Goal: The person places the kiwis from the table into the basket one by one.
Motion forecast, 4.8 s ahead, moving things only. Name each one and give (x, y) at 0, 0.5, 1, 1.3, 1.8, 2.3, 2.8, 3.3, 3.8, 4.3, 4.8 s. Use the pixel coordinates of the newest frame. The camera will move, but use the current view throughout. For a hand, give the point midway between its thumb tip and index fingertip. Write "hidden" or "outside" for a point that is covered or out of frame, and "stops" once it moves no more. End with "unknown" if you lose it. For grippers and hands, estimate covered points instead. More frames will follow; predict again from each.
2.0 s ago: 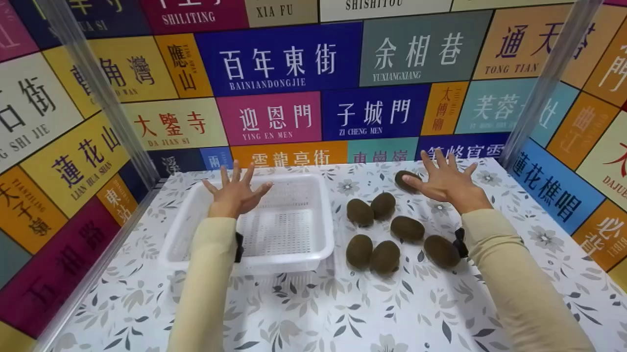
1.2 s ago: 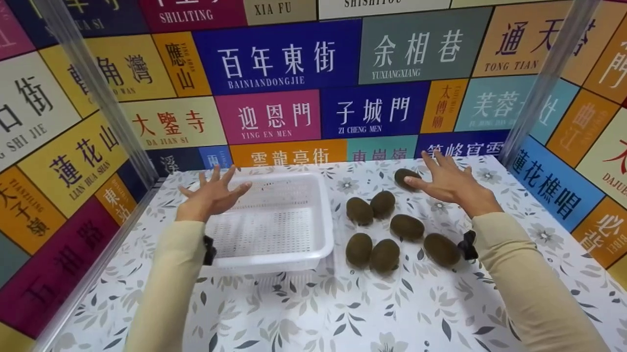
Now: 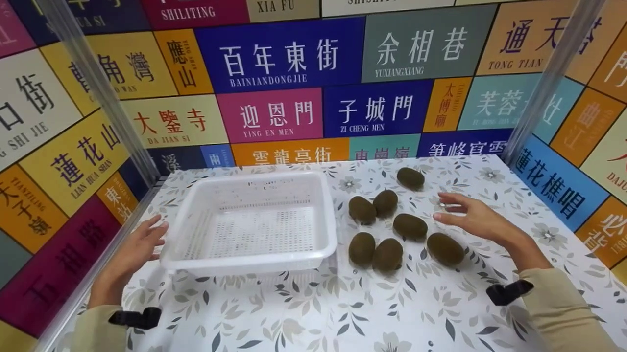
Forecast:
brown kiwi: (445, 249) (445, 249) (444, 249) (444, 248) (442, 238) (424, 220) (388, 198) (350, 193) (315, 195) (296, 197) (293, 220)
left hand: (172, 215) (172, 220) (177, 226) stops
right hand: (442, 200) (445, 225) (444, 236) (444, 240) (441, 229) (424, 210) (389, 189) (352, 185) (317, 186) (298, 188) (295, 213)

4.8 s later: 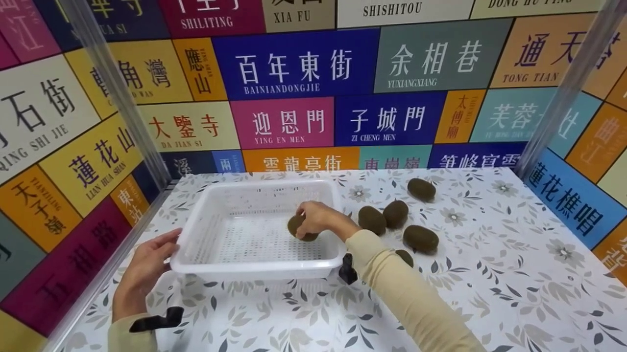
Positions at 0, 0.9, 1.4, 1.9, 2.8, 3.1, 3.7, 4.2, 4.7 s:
brown kiwi: (303, 228) (305, 240) stops
right hand: (305, 221) (306, 233) (307, 209) (340, 183) (403, 192) (414, 205) (419, 217) (422, 228) (421, 229)

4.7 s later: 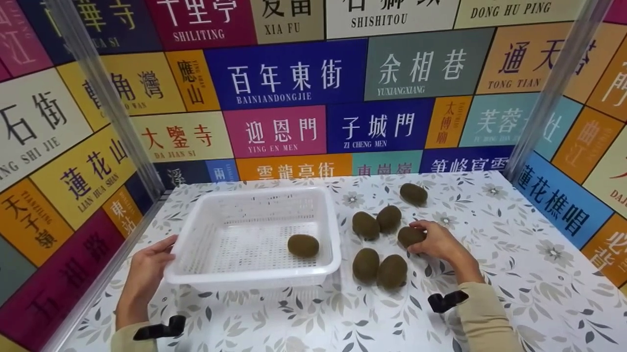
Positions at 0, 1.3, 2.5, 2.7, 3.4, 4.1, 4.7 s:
brown kiwi: (413, 238) (400, 221) (340, 212) (329, 214) (292, 230) (278, 252) (282, 262)
right hand: (414, 233) (402, 214) (342, 208) (331, 210) (298, 226) (280, 246) (286, 256)

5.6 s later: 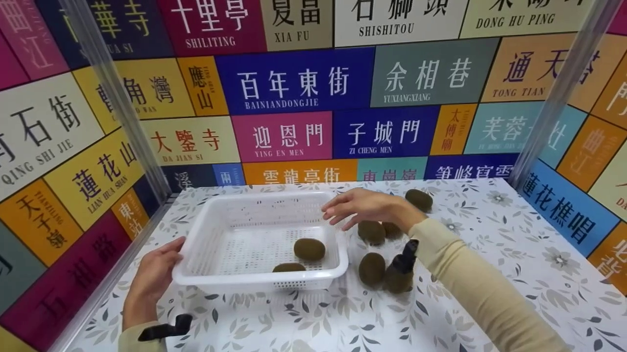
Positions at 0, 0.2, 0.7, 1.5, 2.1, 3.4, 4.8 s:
brown kiwi: (393, 229) (393, 229) (393, 229) (393, 229) (393, 225) (384, 200) (303, 209)
right hand: (332, 208) (349, 201) (385, 188) (405, 198) (398, 210) (389, 188) (304, 202)

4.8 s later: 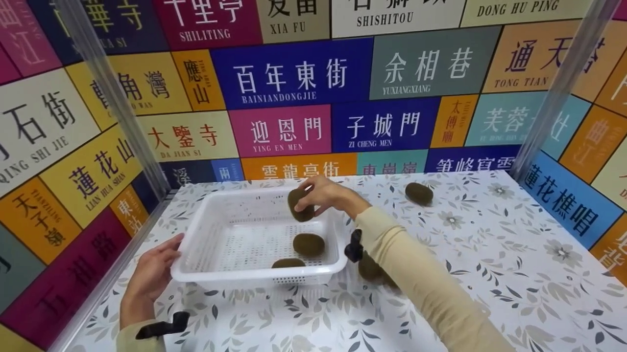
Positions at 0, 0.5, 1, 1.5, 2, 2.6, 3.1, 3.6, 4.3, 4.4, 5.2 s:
brown kiwi: (301, 204) (285, 224) (283, 233) (278, 243) stops
right hand: (303, 197) (288, 215) (284, 225) (285, 227) (295, 206) (337, 179) (358, 183) (368, 196) (372, 210) (372, 212) (375, 220)

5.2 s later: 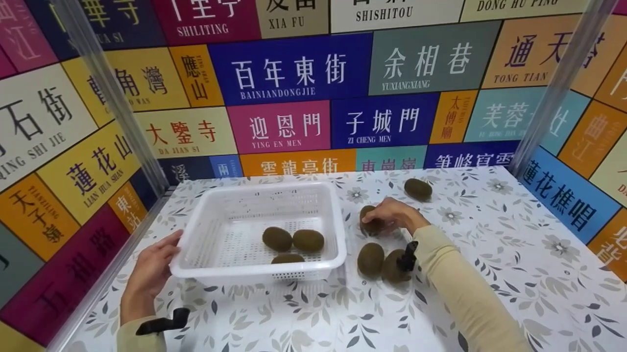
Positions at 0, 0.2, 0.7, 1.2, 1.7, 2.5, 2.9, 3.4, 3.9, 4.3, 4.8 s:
brown kiwi: (371, 220) (370, 219) (365, 206) (355, 192) (337, 188) (305, 190) (293, 187) (290, 194) (289, 202) (293, 216) (288, 221)
right hand: (374, 216) (373, 214) (371, 198) (362, 184) (345, 179) (310, 180) (297, 178) (293, 186) (294, 192) (297, 206) (299, 197)

